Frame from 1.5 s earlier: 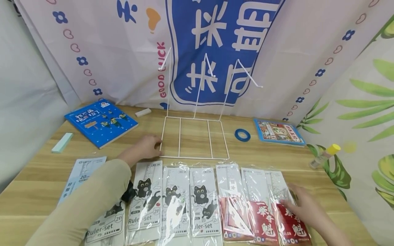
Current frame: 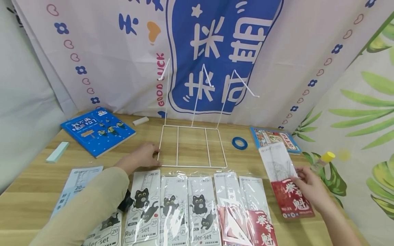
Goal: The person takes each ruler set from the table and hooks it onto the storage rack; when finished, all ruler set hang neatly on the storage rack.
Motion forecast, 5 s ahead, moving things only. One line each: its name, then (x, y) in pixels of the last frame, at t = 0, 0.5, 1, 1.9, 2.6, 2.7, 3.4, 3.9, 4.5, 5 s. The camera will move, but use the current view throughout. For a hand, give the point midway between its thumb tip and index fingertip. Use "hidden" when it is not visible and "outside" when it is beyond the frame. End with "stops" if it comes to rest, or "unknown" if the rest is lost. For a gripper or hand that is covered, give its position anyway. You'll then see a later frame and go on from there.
red and white ruler set: (286, 180) (278, 146) (272, 136) (256, 122) (244, 107) (241, 106) (227, 100) stops
right hand: (285, 172) (283, 143) (279, 132) (261, 117) (247, 106) (245, 107) (237, 109) (241, 124) (253, 190) (255, 211)

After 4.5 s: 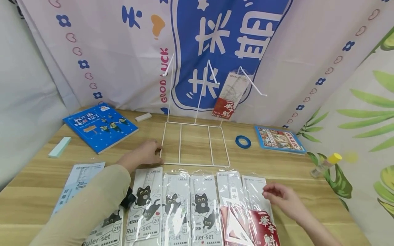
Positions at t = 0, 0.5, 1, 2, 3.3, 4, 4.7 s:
red and white ruler set: (260, 212) (260, 212) (262, 212) (268, 204) (291, 133) (285, 131) (272, 120)
right hand: (257, 191) (259, 212) (257, 209) (262, 195) (293, 130) (288, 126) (274, 116)

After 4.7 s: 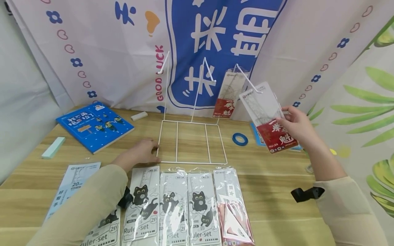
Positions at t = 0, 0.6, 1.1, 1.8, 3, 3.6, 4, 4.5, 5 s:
red and white ruler set: (268, 118) (259, 107) (246, 102) (232, 100) stops
red and white ruler set: (233, 207) (233, 207) (233, 207) (233, 207) (232, 207) (233, 205) (236, 203) (242, 196) (247, 188)
right hand: (270, 113) (261, 105) (250, 103) (237, 116) (230, 201) (227, 197) (230, 195) (235, 191) (241, 182)

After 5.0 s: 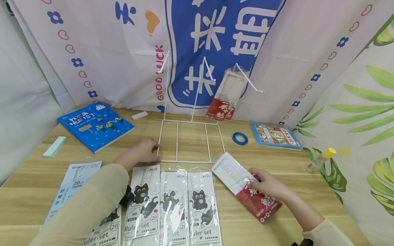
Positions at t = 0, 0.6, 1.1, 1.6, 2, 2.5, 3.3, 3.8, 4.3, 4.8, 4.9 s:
red and white ruler set: (247, 187) (268, 149) (280, 132) (282, 126) (281, 127) (280, 126) (265, 113) (259, 107) (253, 105) (243, 106) (240, 106)
right hand: (240, 181) (267, 148) (281, 134) (284, 126) (283, 128) (281, 126) (266, 112) (260, 107) (255, 105) (246, 108) (244, 109)

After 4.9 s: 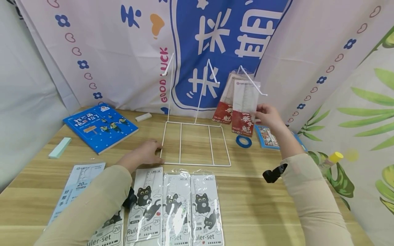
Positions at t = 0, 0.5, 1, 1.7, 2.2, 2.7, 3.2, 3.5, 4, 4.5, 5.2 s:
red and white ruler set: (244, 108) (233, 102) stops
black cat ruler set: (207, 212) (207, 212) (207, 212) (208, 211) (217, 209) (225, 199) (235, 165) (239, 142) (240, 125) (236, 123) (226, 109)
right hand: (249, 111) (242, 132) (217, 197) (206, 208) (213, 201) (221, 190) (233, 160) (241, 141) (247, 123) (241, 122) (231, 109)

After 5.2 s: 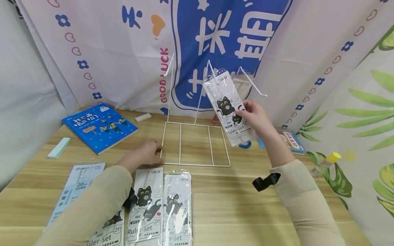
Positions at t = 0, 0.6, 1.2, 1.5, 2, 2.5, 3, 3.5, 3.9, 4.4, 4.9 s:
black cat ruler set: (228, 108) (221, 99) (209, 100) (202, 92) stops
black cat ruler set: (177, 212) (177, 212) (177, 212) (177, 212) (177, 212) (190, 212) (198, 212) (205, 208) (208, 198) (216, 180) (231, 139)
right hand: (231, 109) (226, 103) (222, 110) (218, 126) (183, 198) (187, 218) (191, 204) (200, 196) (206, 190) (213, 172) (235, 136)

